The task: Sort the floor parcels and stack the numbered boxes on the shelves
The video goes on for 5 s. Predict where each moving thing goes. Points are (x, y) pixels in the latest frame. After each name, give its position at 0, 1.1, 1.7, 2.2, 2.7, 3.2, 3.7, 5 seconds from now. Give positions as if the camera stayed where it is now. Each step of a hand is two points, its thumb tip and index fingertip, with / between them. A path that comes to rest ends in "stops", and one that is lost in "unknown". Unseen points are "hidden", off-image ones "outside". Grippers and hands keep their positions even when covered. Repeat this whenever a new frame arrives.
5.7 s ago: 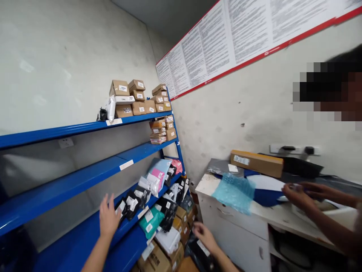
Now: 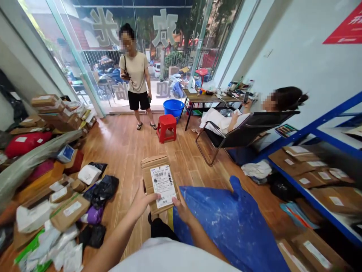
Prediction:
long cardboard box with white shipping label: (160, 184) (186, 97) (198, 94) (202, 93) stops
left hand: (158, 194)/(150, 177) (185, 92)/(184, 94) (201, 88)/(200, 92) (199, 91)/(197, 94) stops

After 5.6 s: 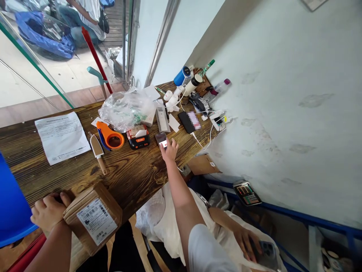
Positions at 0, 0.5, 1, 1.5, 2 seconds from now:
long cardboard box with white shipping label: (94, 218) (94, 218) (94, 218) (94, 218) (92, 203)
right hand: (162, 144)/(167, 139) (162, 149)/(171, 142) (160, 151)/(171, 144) (157, 158)/(166, 149) (71, 249)/(95, 210)

